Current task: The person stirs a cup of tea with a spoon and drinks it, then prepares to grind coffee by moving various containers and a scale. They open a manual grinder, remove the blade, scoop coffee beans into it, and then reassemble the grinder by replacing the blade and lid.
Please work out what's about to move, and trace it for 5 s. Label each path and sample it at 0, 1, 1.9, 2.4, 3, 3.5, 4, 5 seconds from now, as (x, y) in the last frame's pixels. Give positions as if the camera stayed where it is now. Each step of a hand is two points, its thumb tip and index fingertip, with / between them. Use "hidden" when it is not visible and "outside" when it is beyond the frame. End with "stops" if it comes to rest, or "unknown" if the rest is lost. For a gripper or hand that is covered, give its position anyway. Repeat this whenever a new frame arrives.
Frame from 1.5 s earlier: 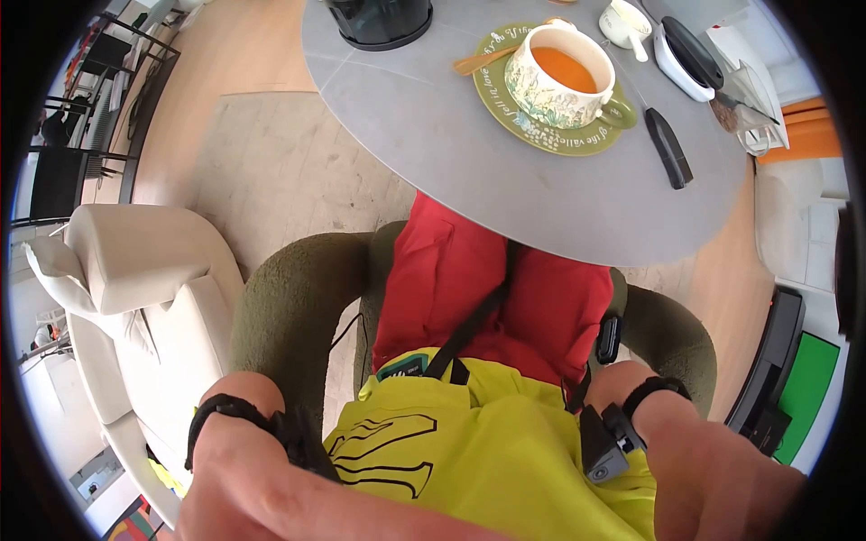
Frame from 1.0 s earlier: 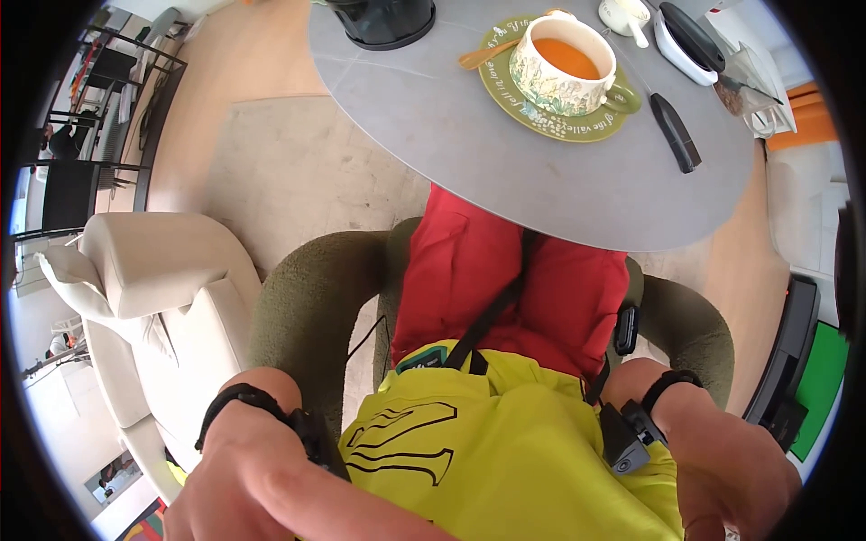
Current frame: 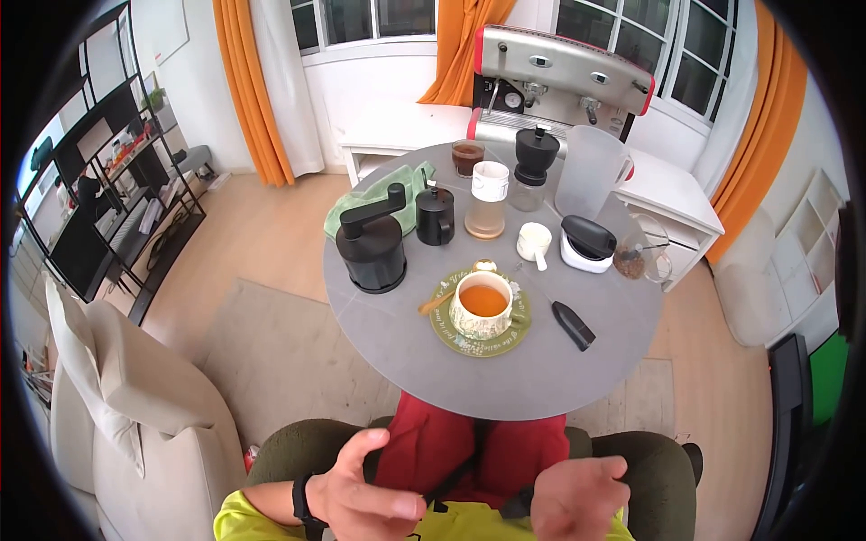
white cup-shaped tea infuser: (490, 180) (490, 180) (490, 180) (484, 179) (478, 166) (473, 164) (471, 162) (510, 214)
left hand: (401, 503)/outside (420, 379)/(398, 401) (412, 373)/(391, 394) unknown
right hand: (507, 520)/(498, 532) (558, 266)/(561, 274) (493, 187)/(511, 168) (476, 184)/(496, 153) (474, 171)/(496, 138) (474, 170)/(496, 138) (477, 170)/(501, 140) (529, 226)/(547, 193)

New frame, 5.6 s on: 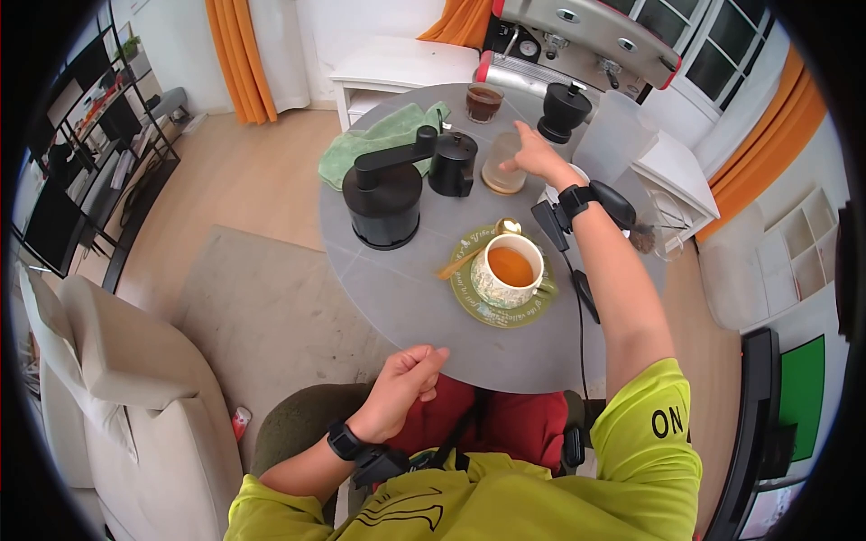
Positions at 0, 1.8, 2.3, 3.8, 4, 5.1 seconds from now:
right hand: (502, 169)/(515, 121) (512, 153)/(533, 102) (513, 154)/(533, 103) (504, 162)/(523, 114) (500, 162)/(520, 116) (561, 190)/(584, 163)

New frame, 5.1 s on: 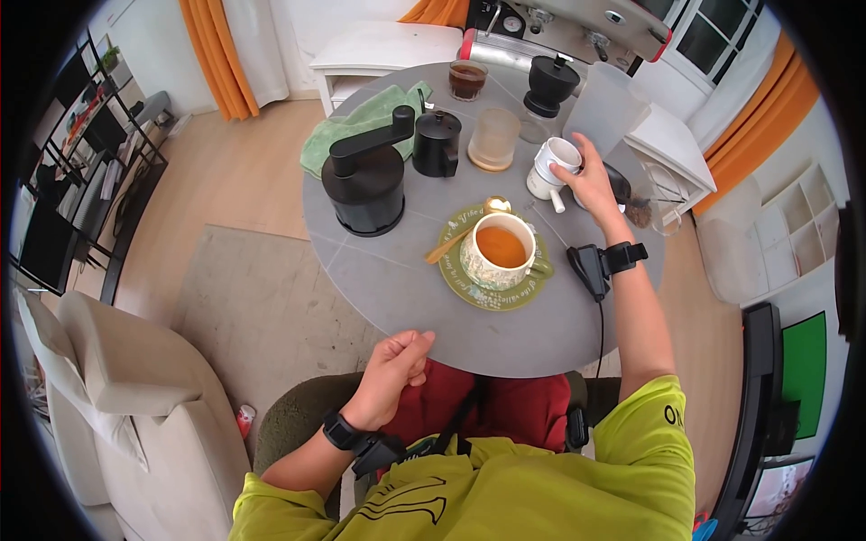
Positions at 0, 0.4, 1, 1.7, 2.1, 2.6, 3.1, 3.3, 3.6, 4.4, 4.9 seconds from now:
white cup-shaped tea infuser: (558, 160) (521, 99) (502, 107) stops
small white milk jug with handle: (543, 185) (543, 185) (543, 185) (543, 185) (546, 177) (570, 77) (526, 72) (534, 55) (531, 52) (527, 77) (556, 168)
right hand: (550, 165)/(574, 137) (514, 104)/(542, 74) (494, 113)/(523, 80) (560, 194)/(556, 215) (556, 193)/(542, 202) (579, 100)/(570, 113) (540, 97)/(548, 107) (547, 88)/(557, 94) (545, 88)/(558, 93) (547, 104)/(552, 111) (568, 179)/(555, 189)

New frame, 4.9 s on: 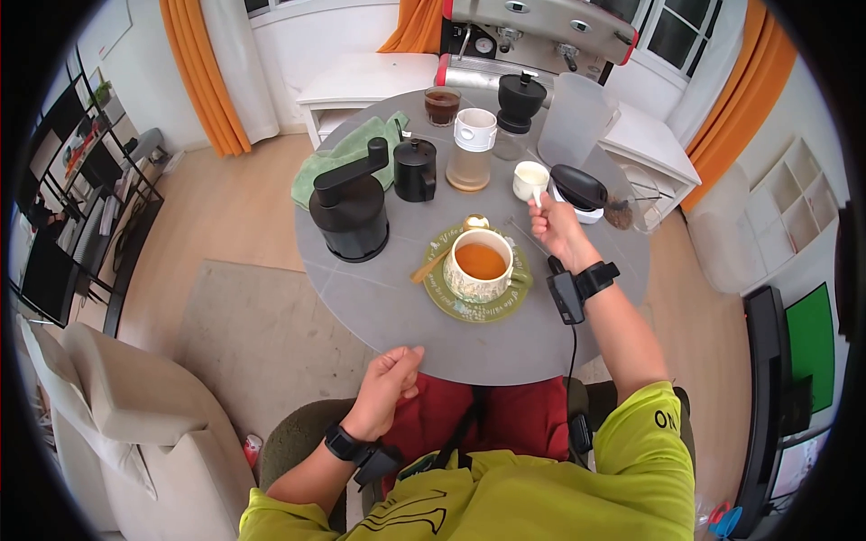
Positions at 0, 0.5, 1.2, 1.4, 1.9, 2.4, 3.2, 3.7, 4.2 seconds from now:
black handheld milk frother: (556, 268) (556, 268) (556, 268) (556, 268) (564, 271) (593, 271) (558, 88) (502, 58) (514, 55)
left hand: (418, 349)/(402, 374) (420, 349)/(405, 373) (505, 369)/(496, 393) (554, 370)/(547, 385) (562, 406)/(550, 419) (495, 422)/(484, 438) (433, 362)/(429, 383) stops
right hand: (542, 190)/(530, 202) (544, 197)/(531, 212) (606, 280)/(601, 279) (583, 289)/(597, 267) (580, 291)/(585, 263) (606, 267)/(591, 248) (567, 90)/(546, 78) (512, 52)/(493, 56) (530, 51)/(505, 47)

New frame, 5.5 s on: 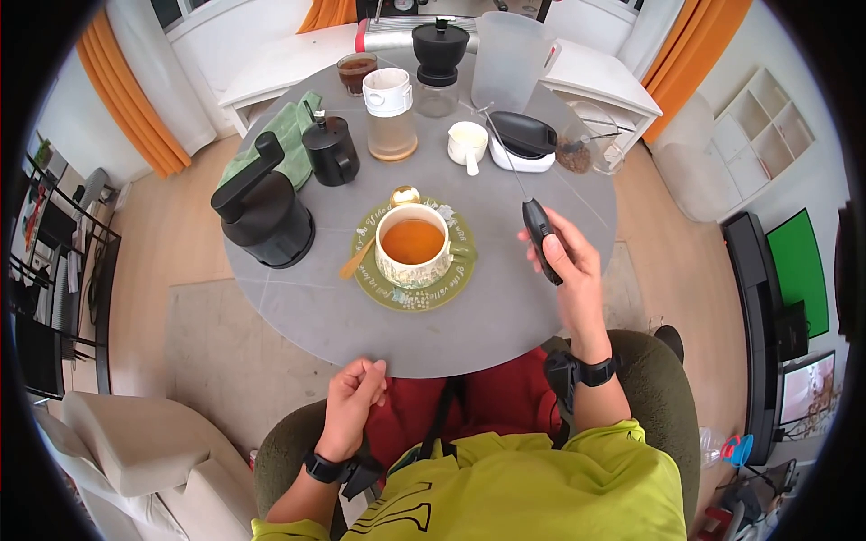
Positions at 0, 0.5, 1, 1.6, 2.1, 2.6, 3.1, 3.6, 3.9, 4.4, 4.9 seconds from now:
black handheld milk frother: (543, 241) (527, 256) (523, 254) (533, 263) stops
black long-handled spoon: (598, 137) (598, 137) (598, 137) (598, 137) (592, 137) (591, 134) (594, 137) (610, 123) (599, 117) (558, 124) (560, 117)
left hand: (380, 366)/(381, 384) (381, 365)/(381, 385) (382, 366)/(382, 386) (383, 367)/(385, 381) (400, 380)/(396, 385) (391, 376)/(388, 382) stops
right hand: (545, 236)/(537, 208) (521, 260)/(533, 237) (517, 261)/(530, 236) (638, 157)/(633, 154) (609, 125)/(615, 128) (609, 124)/(608, 122) (619, 125)/(613, 127) (644, 136)/(638, 134) (638, 133)/(632, 129) (594, 117)/(593, 118) (592, 117)/(593, 112)

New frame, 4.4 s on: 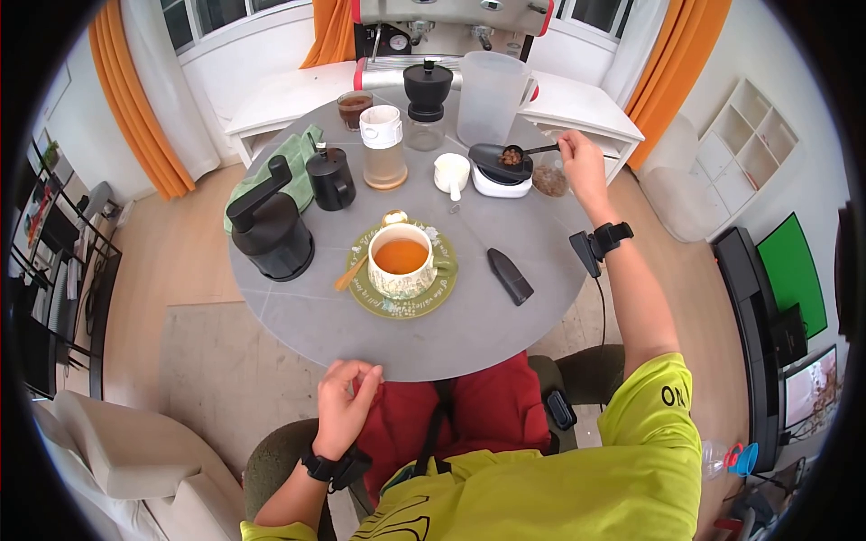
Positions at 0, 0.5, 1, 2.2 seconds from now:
black long-handled spoon: (530, 151) (529, 144) (591, 154) (563, 162)
right hand: (562, 142)/(563, 143) (558, 141)/(558, 137) (622, 152)/(618, 152) (444, 195)/(458, 186)

